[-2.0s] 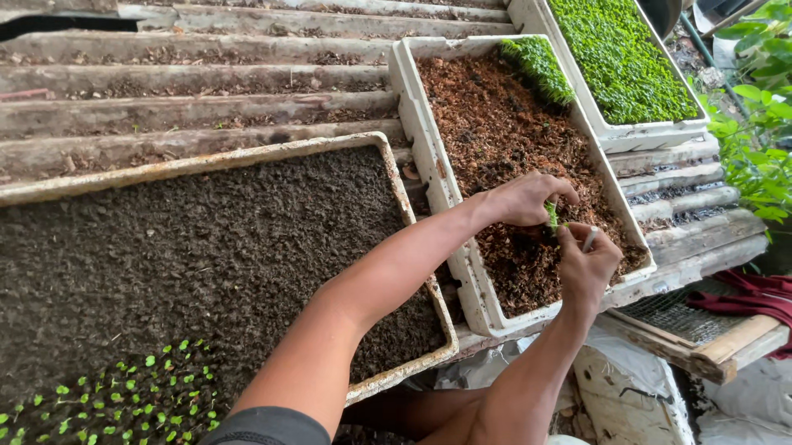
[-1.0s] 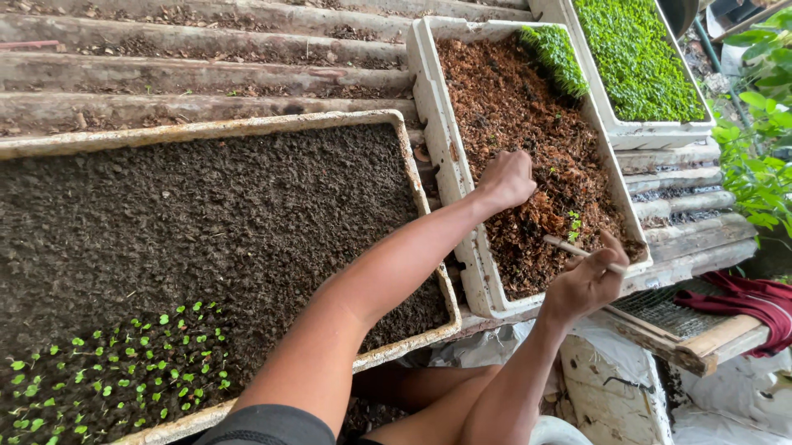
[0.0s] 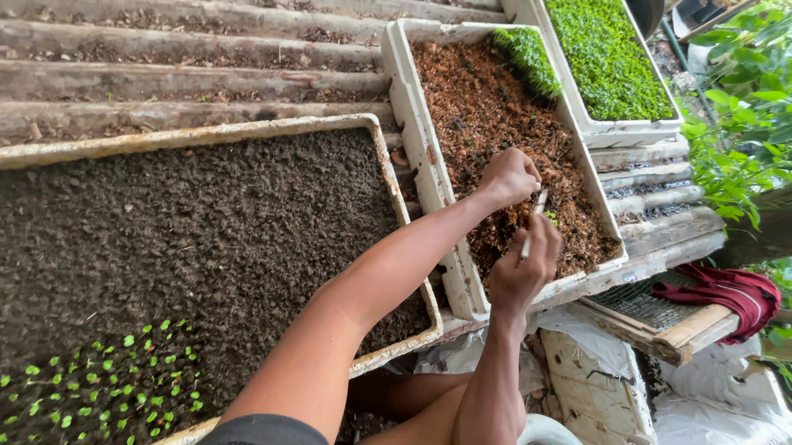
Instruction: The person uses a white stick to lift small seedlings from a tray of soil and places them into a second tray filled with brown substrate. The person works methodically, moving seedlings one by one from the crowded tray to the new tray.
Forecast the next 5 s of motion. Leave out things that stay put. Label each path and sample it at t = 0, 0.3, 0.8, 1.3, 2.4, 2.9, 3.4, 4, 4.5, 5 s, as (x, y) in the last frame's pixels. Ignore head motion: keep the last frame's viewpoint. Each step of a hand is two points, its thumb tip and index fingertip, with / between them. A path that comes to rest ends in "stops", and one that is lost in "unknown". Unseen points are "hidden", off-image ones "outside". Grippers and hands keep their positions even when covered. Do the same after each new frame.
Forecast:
white stick: (533, 224) (534, 232) (543, 227) (540, 228) (538, 239) (553, 238) (569, 259) (486, 302) (591, 284) (381, 292)
left hand: (539, 186)/(541, 185) (543, 185)/(544, 181) (542, 187)/(544, 183) (547, 189)/(549, 184) (551, 185)/(553, 180) (560, 181)/(561, 175) (398, 280)/(411, 272) outside (276, 346)/(276, 340) (325, 300)/(322, 297)
right hand: (523, 230)/(538, 212) (527, 231)/(537, 219) (533, 234)/(546, 218) (534, 231)/(541, 218) (534, 237)/(538, 228) (543, 240)/(553, 228) (580, 267)/(574, 251) (517, 318)/(493, 294) (626, 254)/(599, 264) (397, 279)/(390, 286)

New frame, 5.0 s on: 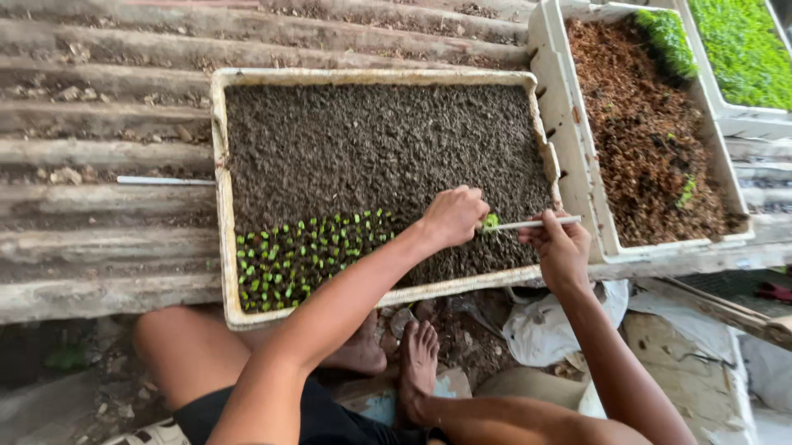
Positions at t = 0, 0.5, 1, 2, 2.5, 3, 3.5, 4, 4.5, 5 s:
white stick: (532, 224) (552, 229) (445, 198) (439, 198) (420, 195) (540, 215) (525, 230) (487, 232) (482, 234) (470, 228)
single green seedling: hidden (444, 229) (380, 212) hidden hidden hidden hidden hidden hidden hidden
left hand: (481, 227)/(477, 225) (440, 222)/(440, 222) (378, 198)/(376, 202) (386, 202)/(393, 209) (374, 212)/(378, 216) (432, 226)/(440, 234) (464, 233)/(460, 234) (426, 236)/(421, 240) (439, 220)/(435, 228) (421, 222)/(415, 227)
right hand: (550, 214)/(541, 219) (563, 218)/(549, 227) (447, 185)/(440, 198) (450, 180)/(446, 190) (413, 187)/(420, 197) (543, 200)/(541, 207) (535, 215)/(534, 228) (501, 218)/(498, 228) (492, 217)/(490, 228) (482, 218)/(481, 227)

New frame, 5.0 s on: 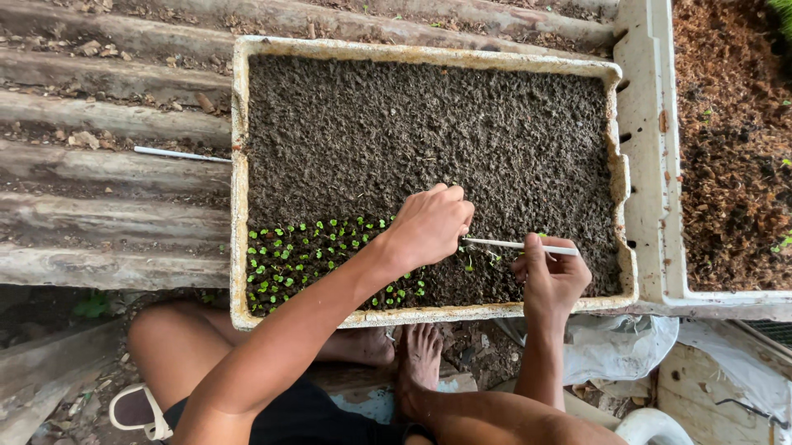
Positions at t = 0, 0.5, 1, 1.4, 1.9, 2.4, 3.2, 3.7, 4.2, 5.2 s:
white stick: (520, 245) (530, 244) (495, 232) (487, 222) (482, 211) (468, 212) (531, 239) (528, 245) (531, 248) (484, 241)
single green seedling: (462, 244) (448, 235) (435, 227) (434, 227) stops
left hand: (462, 228)/(455, 232) (443, 226)/(435, 232) (436, 217)/(429, 220) (436, 218)/(429, 221) (422, 224)/(415, 231) (405, 307)/(399, 309) (458, 236)/(466, 241) (460, 233)/(461, 240) (457, 239)/(456, 240) (426, 231)/(428, 240)
right hand: (535, 236)/(532, 246) (546, 232)/(542, 240) (509, 216)/(505, 227) (497, 207)/(496, 220) (481, 200)/(486, 212) (459, 207)/(467, 214) (545, 225)/(542, 236) (543, 230)/(539, 241) (545, 232)/(543, 243) (488, 229)/(489, 239)

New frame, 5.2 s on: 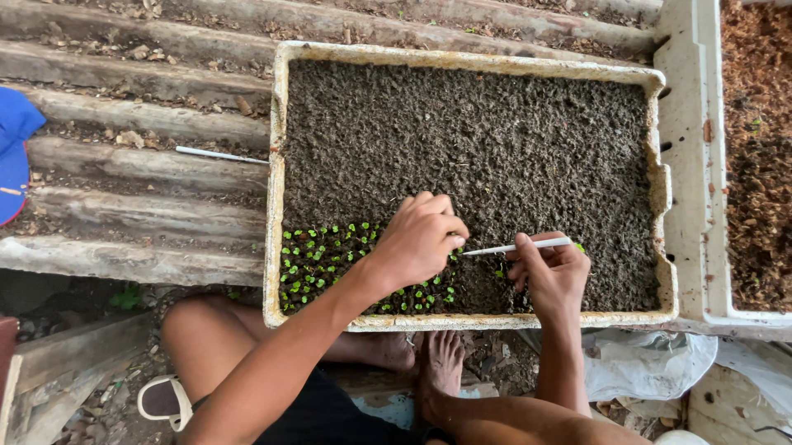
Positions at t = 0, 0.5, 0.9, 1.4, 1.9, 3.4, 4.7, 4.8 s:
white stick: (517, 247) (551, 250) (562, 259) (575, 260) (494, 251) (519, 250) (498, 264) (491, 267)
left hand: (459, 235)/(459, 245) (471, 256)/(470, 259) (487, 247)/(486, 250) (473, 253)/(464, 256) (431, 264)/(425, 275) (446, 279)/(445, 285) (436, 291)/(435, 290) (442, 294)/(439, 293)
right hand: (521, 236)/(522, 246) (564, 237)/(559, 246) (574, 243)/(570, 256) (589, 247)/(583, 258) (478, 252)/(485, 258) (514, 244)/(520, 250) (485, 265)/(490, 265) (476, 267)/(475, 267)

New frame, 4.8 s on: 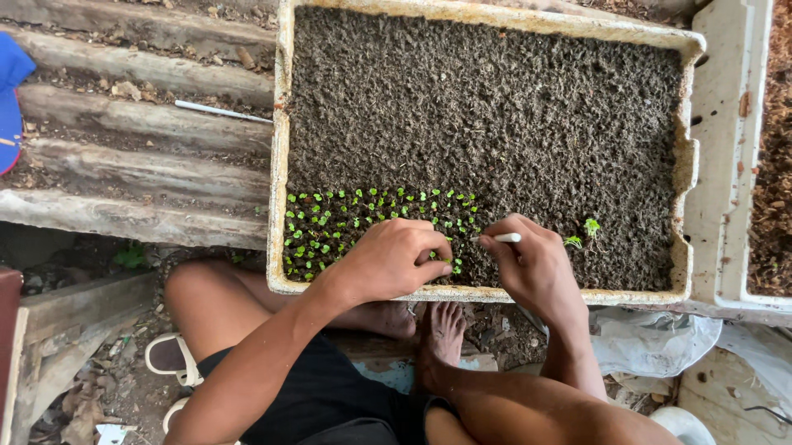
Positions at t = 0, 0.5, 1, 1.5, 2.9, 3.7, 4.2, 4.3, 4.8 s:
white stick: (501, 239) (526, 236) (529, 235) (514, 226) (603, 246) (594, 244) (596, 254) (563, 259) (492, 251)
single green seedling: hidden hidden hidden hidden hidden hidden (466, 255) (423, 243) hidden
left hand: (449, 264)/(446, 263) (473, 236)/(466, 247) (460, 224)/(456, 232) (455, 250)/(451, 252) (510, 235)/(507, 240) (514, 239)/(510, 249) (464, 255)/(459, 257) (435, 250)/(435, 253) (447, 284)/(447, 287)
right hand: (485, 238)/(485, 237) (512, 230)/(515, 237) (536, 227)/(532, 232) (506, 221)/(508, 231) (621, 233)/(613, 243) (607, 231)/(598, 241) (602, 239)/(595, 248) (561, 247)/(564, 257) (475, 249)/(480, 250)

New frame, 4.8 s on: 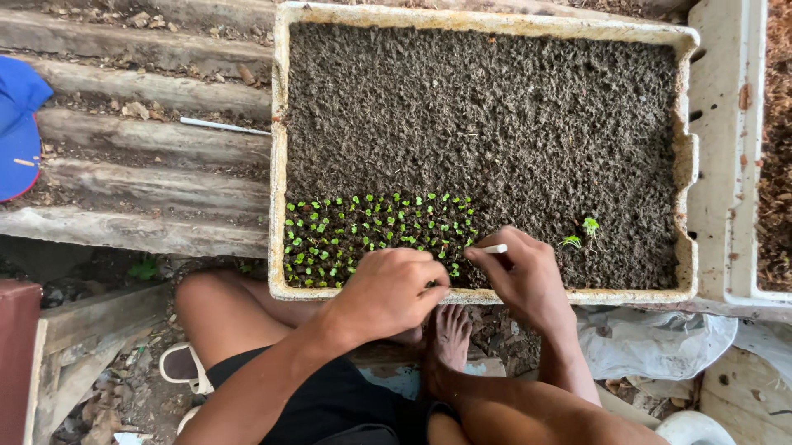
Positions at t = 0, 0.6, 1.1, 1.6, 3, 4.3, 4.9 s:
white stick: (490, 250) (529, 242) (586, 244) (640, 249) (493, 250) (516, 247) (677, 260)
left hand: (445, 283)/(445, 286) (466, 246)/(461, 255) (480, 238)/(481, 242) (516, 239)/(514, 250) (467, 266)/(460, 272) (449, 234)/(452, 245) (547, 231)/(554, 233)
right hand: (473, 248)/(478, 249) (529, 234)/(527, 242) (587, 230)/(584, 243) (652, 233)/(643, 246) (471, 252)/(478, 256) (510, 241)/(511, 253) (684, 242)/(671, 257)

